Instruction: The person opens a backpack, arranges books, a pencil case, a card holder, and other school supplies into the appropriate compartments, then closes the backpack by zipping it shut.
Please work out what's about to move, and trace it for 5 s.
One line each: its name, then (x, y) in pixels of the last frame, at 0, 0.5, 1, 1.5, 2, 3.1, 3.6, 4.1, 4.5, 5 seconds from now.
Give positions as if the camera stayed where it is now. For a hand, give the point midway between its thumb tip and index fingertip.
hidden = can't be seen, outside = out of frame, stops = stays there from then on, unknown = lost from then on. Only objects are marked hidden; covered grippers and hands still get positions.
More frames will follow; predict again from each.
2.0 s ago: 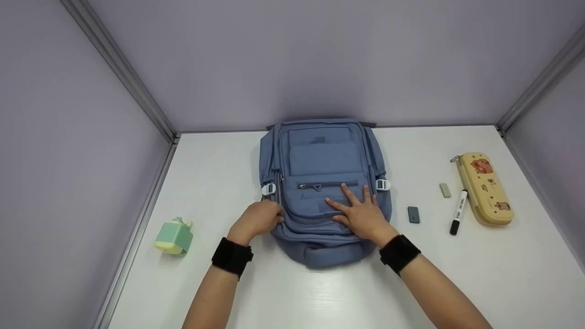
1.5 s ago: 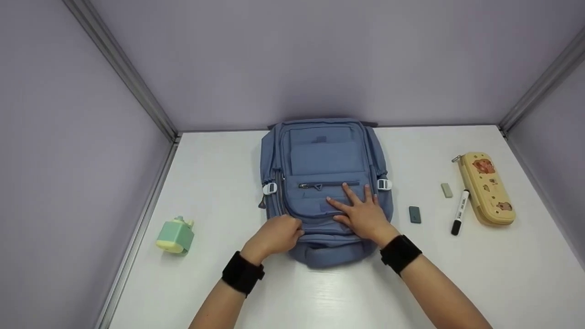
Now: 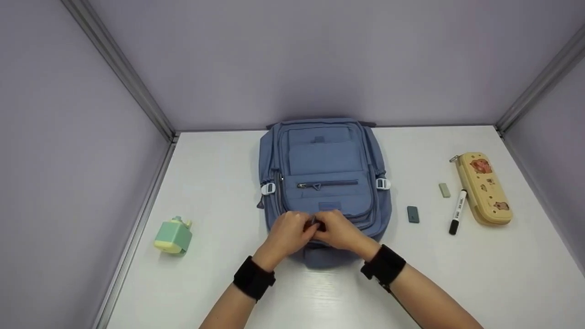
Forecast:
left hand: (314, 226) (308, 218) (303, 215) (301, 214) (301, 214) (300, 215) (313, 214) stops
right hand: (311, 229) (317, 228) (321, 228) (323, 229) (347, 230) (388, 211) (377, 218) (382, 200) (380, 187) (382, 189)

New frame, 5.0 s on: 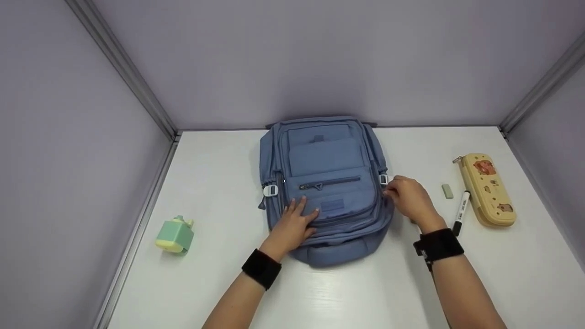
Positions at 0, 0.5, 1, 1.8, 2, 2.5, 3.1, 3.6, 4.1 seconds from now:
right hand: (385, 190) (383, 170) (379, 160) (350, 171) (339, 189) (339, 205) (347, 189) (358, 173) (399, 156)

